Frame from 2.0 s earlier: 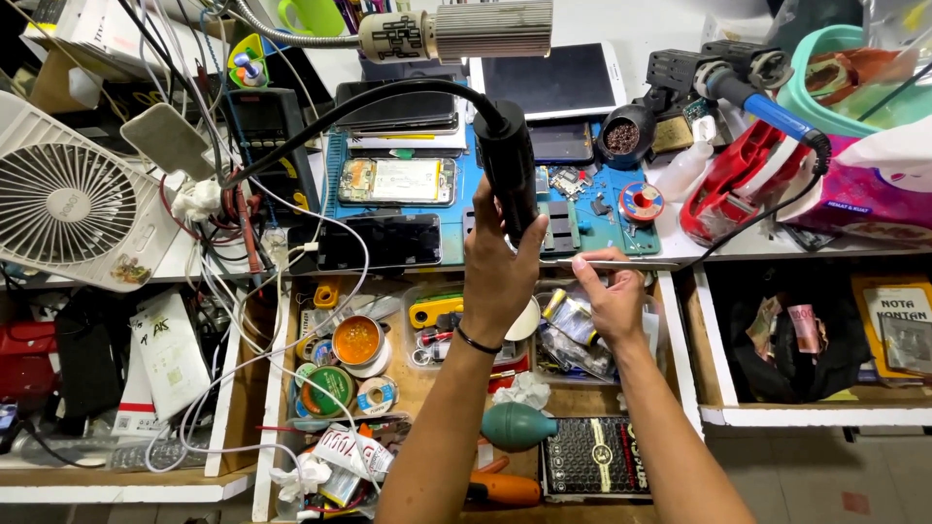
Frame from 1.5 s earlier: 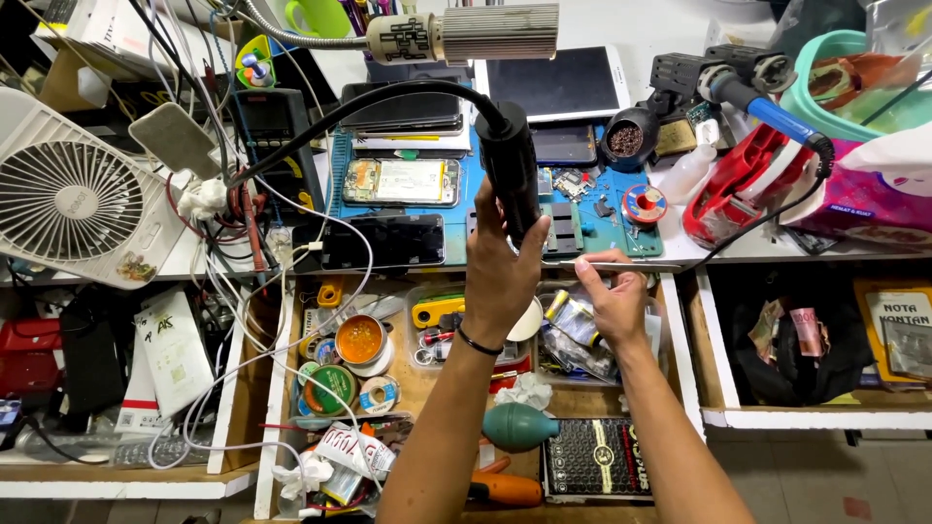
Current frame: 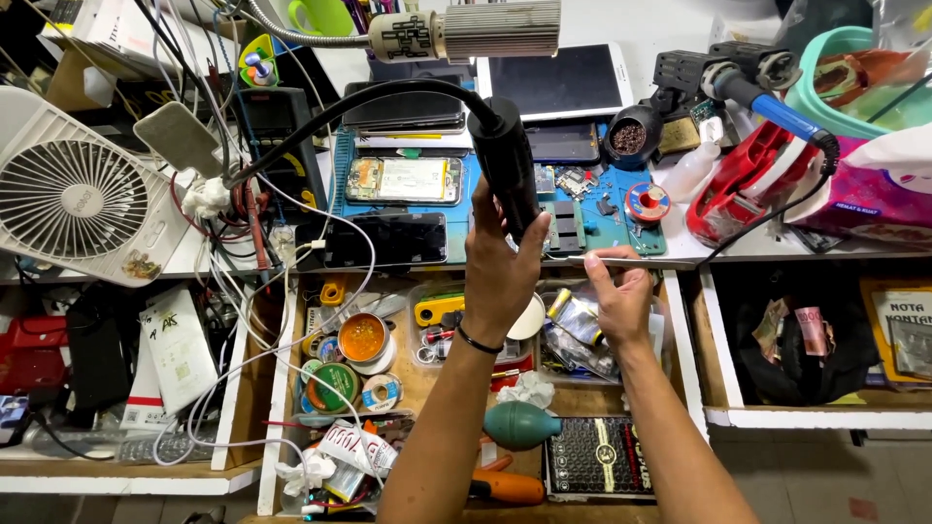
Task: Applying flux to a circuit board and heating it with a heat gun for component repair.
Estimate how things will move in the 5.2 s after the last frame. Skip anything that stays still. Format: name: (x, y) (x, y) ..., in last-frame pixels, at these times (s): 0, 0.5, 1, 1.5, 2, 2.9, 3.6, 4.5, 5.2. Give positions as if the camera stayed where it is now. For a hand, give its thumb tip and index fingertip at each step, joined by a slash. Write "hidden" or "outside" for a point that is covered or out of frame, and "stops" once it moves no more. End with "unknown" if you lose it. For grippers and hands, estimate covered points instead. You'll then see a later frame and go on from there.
metal tweezers: (622, 261) (633, 260) (621, 269) (634, 256) (598, 256) (581, 267) stops
right hand: (587, 255)/(589, 256) (605, 249)/(605, 245) (588, 288)/(618, 222) (632, 256)/(620, 238) (595, 263)/(588, 256) (576, 273)/(575, 264) stops

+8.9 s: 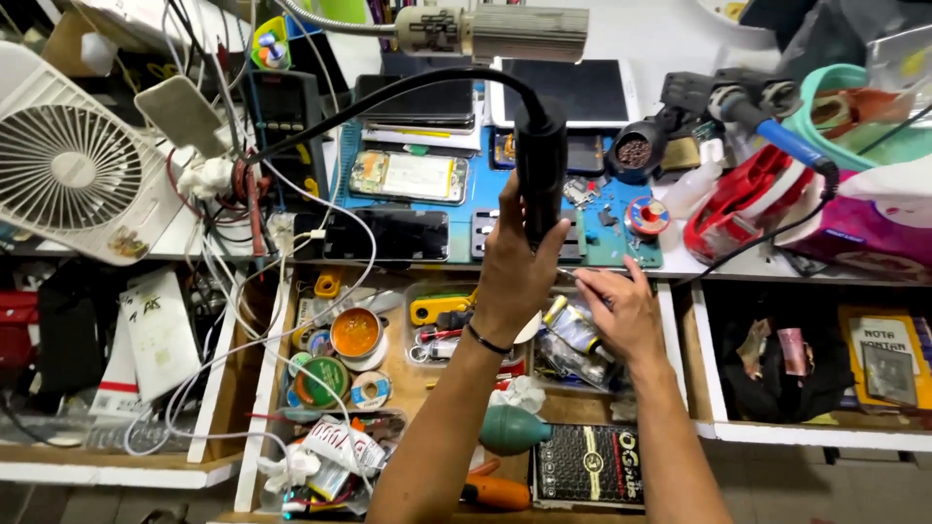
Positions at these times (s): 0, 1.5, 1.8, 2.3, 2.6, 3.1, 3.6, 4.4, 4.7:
black heat gun: (540, 169) (534, 169) (528, 184) (532, 188) (528, 177) (549, 162) (560, 165) stops
metal tweezers: (580, 278) (579, 278) (595, 269) (627, 251) stops
right hand: (573, 287)/(571, 277) (578, 285)/(575, 276) (597, 277)/(591, 264) (635, 264)/(626, 256) (630, 264)/(625, 255) stops

